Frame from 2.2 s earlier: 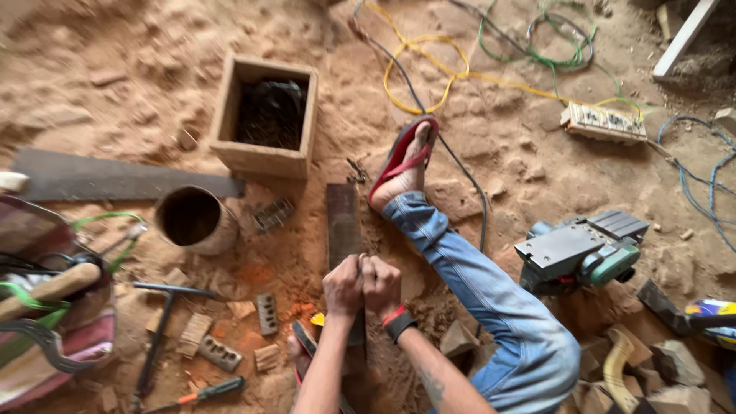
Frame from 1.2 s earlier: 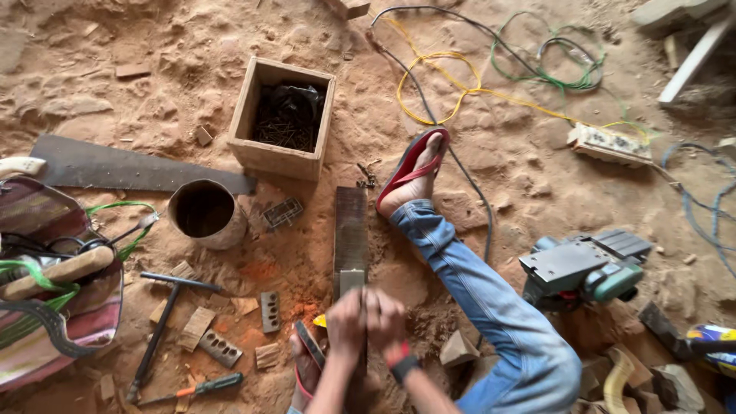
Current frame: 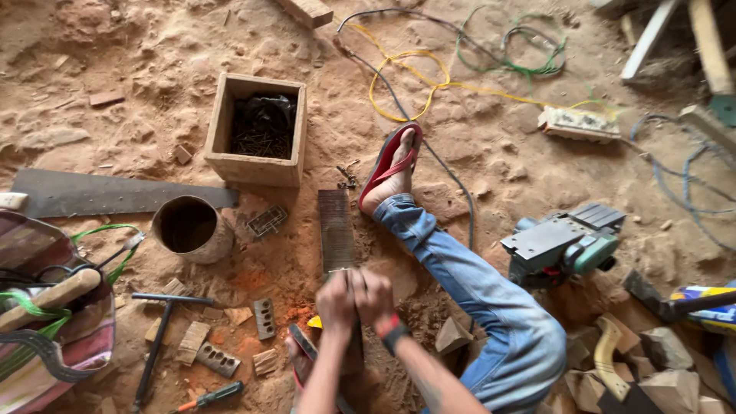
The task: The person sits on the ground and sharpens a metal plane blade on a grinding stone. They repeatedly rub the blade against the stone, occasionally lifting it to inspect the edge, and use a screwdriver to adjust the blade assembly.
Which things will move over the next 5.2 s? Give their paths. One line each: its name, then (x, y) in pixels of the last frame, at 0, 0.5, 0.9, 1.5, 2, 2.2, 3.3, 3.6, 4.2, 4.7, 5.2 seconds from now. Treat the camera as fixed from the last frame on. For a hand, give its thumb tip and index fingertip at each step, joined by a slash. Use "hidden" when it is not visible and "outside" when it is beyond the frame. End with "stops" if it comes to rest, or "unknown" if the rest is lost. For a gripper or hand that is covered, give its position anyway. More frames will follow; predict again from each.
metal plane blade: (346, 276) (349, 258) (341, 282) (341, 288) (342, 288) (344, 275) (341, 289) (346, 254) (348, 264) (341, 283) (342, 289)
left hand: (351, 271)/(349, 276) (350, 259)/(349, 259) (352, 281)/(350, 278) (353, 293)/(351, 292) (351, 297)/(349, 298) (350, 278)/(349, 273) (351, 302)/(350, 299) (348, 255)/(347, 252) (351, 264)/(350, 261) (350, 286)/(348, 284) (351, 295)/(348, 299)
right hand: (356, 273)/(353, 279) (354, 254)/(353, 261) (356, 281)/(355, 290) (358, 290)/(359, 300) (357, 294)/(358, 303) (356, 278)/(355, 286) (357, 299)/(358, 309) (354, 252)/(351, 258) (357, 263)/(356, 269) (355, 279)/(355, 289) (357, 295)/(358, 306)

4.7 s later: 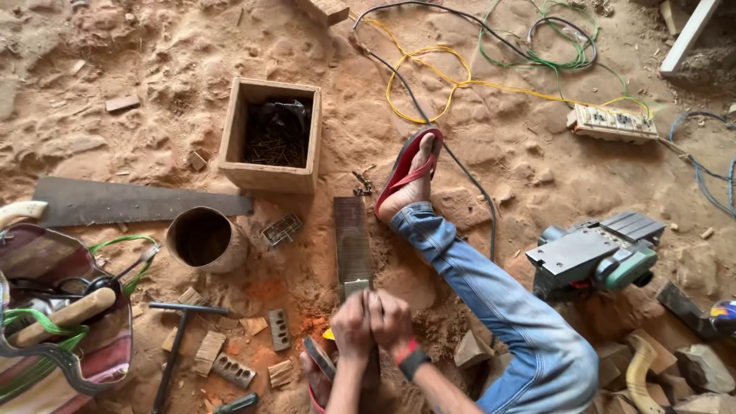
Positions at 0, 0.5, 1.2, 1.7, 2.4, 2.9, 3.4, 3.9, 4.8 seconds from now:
metal plane blade: (358, 291) (359, 297) (359, 291) (358, 292) (359, 294) (359, 285) (368, 256) (363, 262) (359, 291)
left hand: (367, 294)/(365, 292) (368, 303)/(365, 307) (369, 297)/(367, 303) (368, 303)/(366, 303) (374, 311)/(373, 309) (371, 288)/(368, 290) (367, 258)/(365, 259) (367, 263)/(366, 261) (371, 296)/(370, 300)
right hand: (372, 288)/(372, 297) (374, 304)/(375, 315) (375, 297)/(375, 308) (375, 301)/(372, 308) (383, 307)/(380, 313) (375, 288)/(372, 288) (373, 254)/(372, 264) (369, 262)/(369, 267) (379, 297)/(371, 299)

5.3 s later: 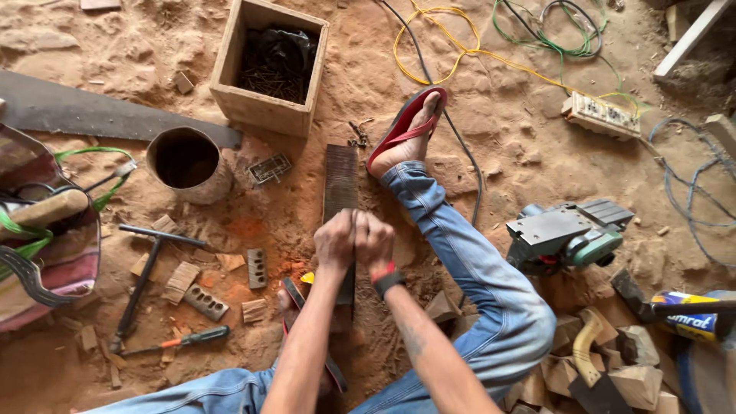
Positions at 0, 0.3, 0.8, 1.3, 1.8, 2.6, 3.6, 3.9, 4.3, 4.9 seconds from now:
metal plane blade: (353, 216) (341, 245) (339, 245) (348, 219) (351, 209) (343, 233) (350, 218) (339, 246) (353, 216) (355, 213)
left hand: (355, 214)/(353, 219) (350, 254)/(348, 257) (347, 259)/(346, 259) (351, 217)/(348, 221) (353, 207)/(350, 211) (350, 234)/(348, 235) (353, 216)/(350, 219) (349, 255)/(345, 266) (355, 210)/(349, 219) (354, 216)/(355, 206)
right hand: (360, 220)/(359, 216) (357, 252)/(356, 261) (355, 258)/(351, 262) (356, 219)/(350, 221) (359, 207)/(355, 213) (357, 231)/(354, 238) (359, 218)/(357, 226) (361, 272)/(357, 275) (363, 218)/(361, 225) (363, 214)/(361, 225)

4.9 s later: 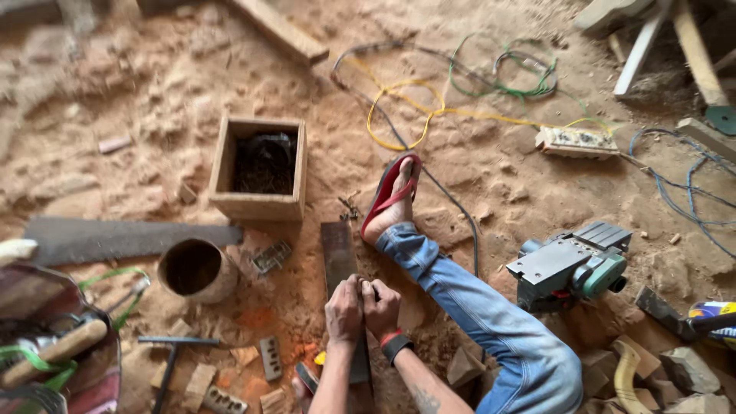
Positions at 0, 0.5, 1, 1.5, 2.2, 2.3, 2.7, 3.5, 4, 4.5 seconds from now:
metal plane blade: (359, 282) (349, 322) (348, 318) (356, 295) (350, 305) (350, 313) (346, 278) (349, 307) (343, 286) (351, 306)
left hand: (359, 285)/(357, 275) (369, 327)/(363, 318) (363, 330)/(357, 324) (358, 294)/(354, 289) (355, 306)/(349, 298) (355, 325)/(351, 321) (345, 273)/(342, 271) (349, 302)/(343, 297) (338, 280)/(334, 276) (347, 303)/(343, 297)
right hand: (366, 281)/(368, 292) (382, 327)/(380, 340) (374, 330)/(371, 333) (367, 294)/(365, 299) (361, 314)/(360, 303) (369, 324)/(366, 327) (356, 271)/(356, 279) (356, 305)/(357, 309) (353, 276)/(355, 285) (361, 301)/(363, 311)

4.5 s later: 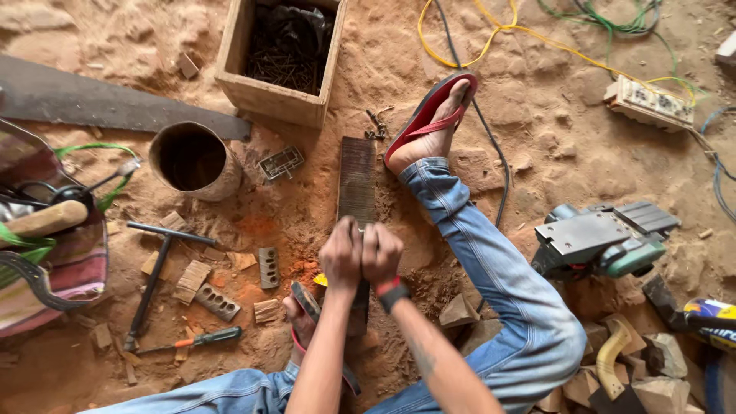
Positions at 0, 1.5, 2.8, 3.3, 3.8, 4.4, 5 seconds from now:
metal plane blade: (358, 230) (356, 207) (353, 213) (352, 211) (353, 239) stops
left hand: (354, 226)/(351, 219) (357, 204)/(352, 199) (352, 210)/(348, 204) (351, 206)/(348, 200) (356, 240)/(349, 231) (355, 250)/(350, 243) (351, 255)/(347, 248)
right hand: (370, 228)/(370, 238) (371, 204)/(364, 212) (365, 214)/(358, 221) (366, 210)/(360, 218) (367, 247)/(362, 254) (367, 254)/(364, 264) (367, 257)/(365, 267)

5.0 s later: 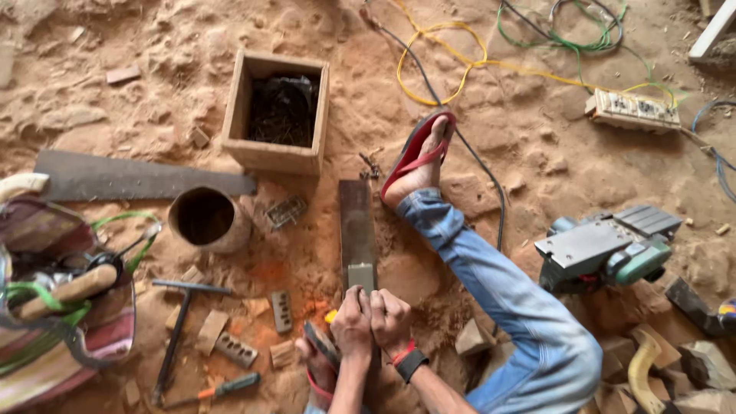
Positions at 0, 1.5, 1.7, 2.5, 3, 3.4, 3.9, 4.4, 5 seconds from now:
metal plane blade: (361, 279) (362, 251) (366, 264) (364, 283) (363, 271) (356, 252) (362, 275) stops
left hand: (362, 291)/(357, 285) (360, 246)/(356, 240) (365, 263)/(359, 255) (362, 294)/(357, 287) (356, 262)/(350, 253) (353, 247)/(347, 240) (362, 280)/(356, 273) stops
right hand: (377, 292)/(376, 302) (374, 246)/(372, 255) (377, 264)/(373, 266) (378, 296)/(378, 303) (370, 269)/(368, 276) (366, 250)/(367, 257) (374, 281)/(371, 283) (372, 290)/(370, 293) (369, 285)/(368, 290)

